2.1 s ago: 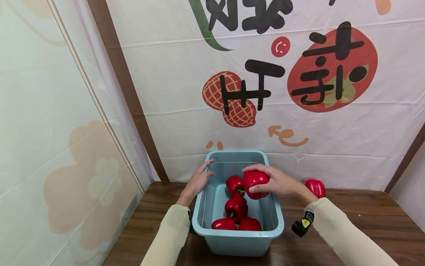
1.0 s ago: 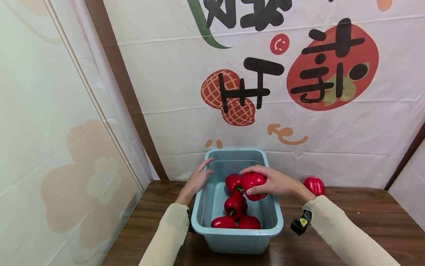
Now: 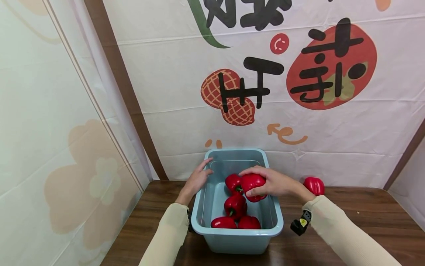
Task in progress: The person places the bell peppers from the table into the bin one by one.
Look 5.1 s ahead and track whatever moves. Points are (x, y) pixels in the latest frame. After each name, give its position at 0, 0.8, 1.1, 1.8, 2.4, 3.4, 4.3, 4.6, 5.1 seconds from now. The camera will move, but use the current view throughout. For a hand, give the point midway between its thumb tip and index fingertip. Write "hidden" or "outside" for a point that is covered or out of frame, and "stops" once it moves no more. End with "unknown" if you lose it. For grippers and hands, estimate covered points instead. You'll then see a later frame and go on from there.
red bell pepper: (253, 186) (253, 188) (253, 189) (250, 191) (247, 198) stops
right hand: (236, 184) (236, 186) (236, 186) (235, 186) (236, 182) (255, 172) (276, 173) (283, 171) (297, 169)

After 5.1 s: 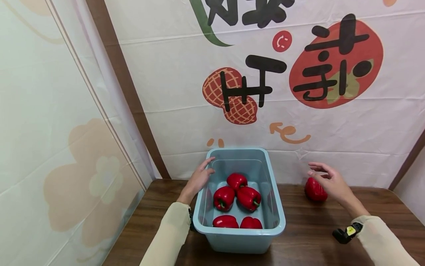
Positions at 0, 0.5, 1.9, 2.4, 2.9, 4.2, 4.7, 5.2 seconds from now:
right hand: (300, 168) (306, 171) (301, 178) (301, 180) (301, 180) (302, 179) (302, 177) (301, 175)

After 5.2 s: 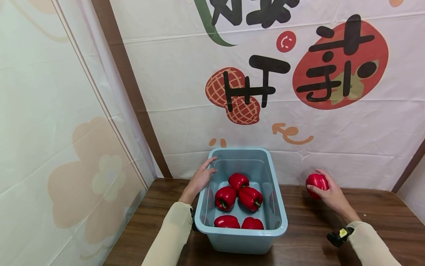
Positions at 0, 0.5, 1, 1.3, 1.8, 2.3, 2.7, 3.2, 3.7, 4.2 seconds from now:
red bell pepper: (317, 185) (317, 184) (316, 184) (317, 182) (315, 181) (311, 179) (309, 178) (308, 176) (306, 174) (304, 174)
right hand: (303, 176) (303, 175) (303, 175) (303, 174) (302, 172) (298, 170) (296, 170) (295, 169) (292, 167) (290, 167)

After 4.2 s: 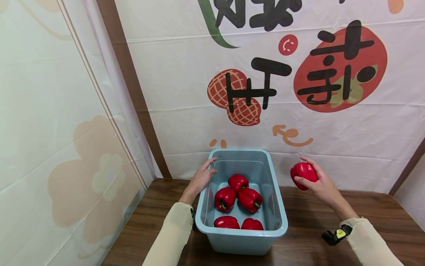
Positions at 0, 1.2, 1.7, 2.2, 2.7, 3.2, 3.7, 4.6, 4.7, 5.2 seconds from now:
red bell pepper: (303, 175) (300, 173) (300, 172) (298, 170) (295, 170) (292, 169) (288, 171) (282, 172) (281, 172) (278, 174)
right hand: (290, 168) (286, 166) (286, 165) (284, 164) (281, 164) (277, 164) (274, 165) (268, 168) (267, 168) (264, 170)

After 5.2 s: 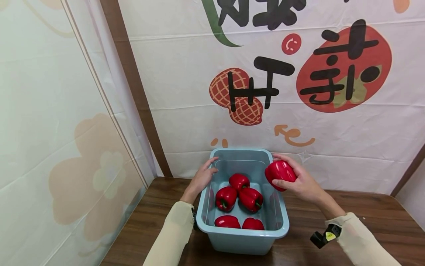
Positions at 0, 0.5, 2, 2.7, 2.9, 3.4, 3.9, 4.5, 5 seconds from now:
red bell pepper: (280, 174) (277, 176) (265, 182) (263, 184) (262, 184) (261, 186) (261, 188) (260, 190) (259, 192)
right hand: (266, 170) (263, 171) (249, 179) (247, 180) (246, 180) (245, 182) (243, 185) (242, 186) (241, 188)

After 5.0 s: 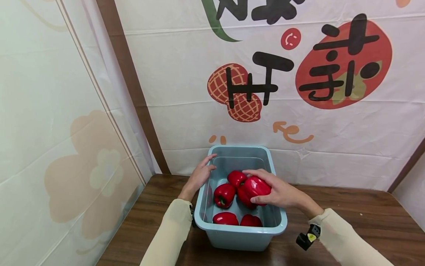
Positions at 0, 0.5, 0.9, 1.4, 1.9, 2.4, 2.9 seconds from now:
red bell pepper: (257, 189) (256, 191) (256, 191) (256, 193) (257, 208) stops

